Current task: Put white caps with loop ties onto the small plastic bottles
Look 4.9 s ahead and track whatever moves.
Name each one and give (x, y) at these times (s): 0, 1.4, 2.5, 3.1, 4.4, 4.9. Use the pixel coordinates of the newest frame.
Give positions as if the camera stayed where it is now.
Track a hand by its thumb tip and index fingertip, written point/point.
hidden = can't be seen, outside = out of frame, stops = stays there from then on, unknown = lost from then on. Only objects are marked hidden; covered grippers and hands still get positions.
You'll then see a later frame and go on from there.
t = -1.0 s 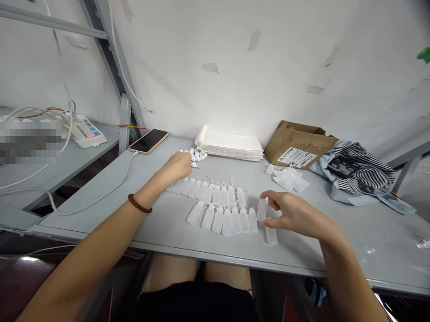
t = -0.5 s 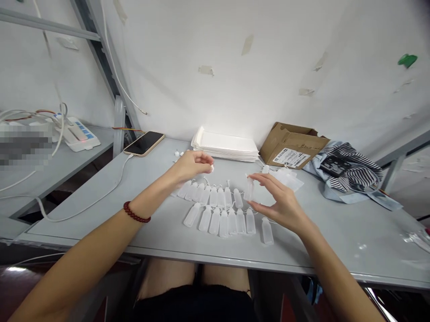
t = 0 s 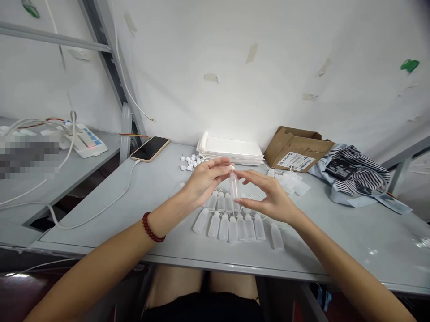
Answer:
small translucent plastic bottle: (234, 187) (235, 183) (237, 188) (243, 187) (251, 184) (246, 187)
small white cap: (232, 166) (233, 171) (235, 175) (235, 181) (237, 180) (235, 183)
left hand: (231, 168)/(231, 161) (234, 170)/(232, 169) (239, 175)/(239, 173) (241, 180)/(231, 184) (241, 180)/(235, 190) (242, 178)/(229, 193)
right hand: (237, 200)/(231, 172) (237, 197)/(229, 192) (239, 197)/(241, 196) (237, 193)/(240, 196) (249, 178)/(261, 187) (244, 189)/(257, 198)

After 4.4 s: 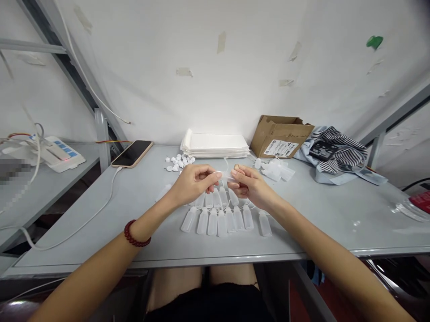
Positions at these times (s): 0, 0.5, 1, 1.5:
small translucent plastic bottle: (233, 177) (229, 181) (232, 181) (255, 157)
small white cap: (220, 174) (217, 178) (221, 177) (251, 151)
left hand: (223, 174)/(219, 185) (223, 172)/(212, 189) (222, 179)/(224, 184) (203, 160)/(202, 154)
right hand: (230, 171)/(244, 179) (227, 183)/(240, 190) (227, 176)/(244, 178) (252, 161)/(256, 164)

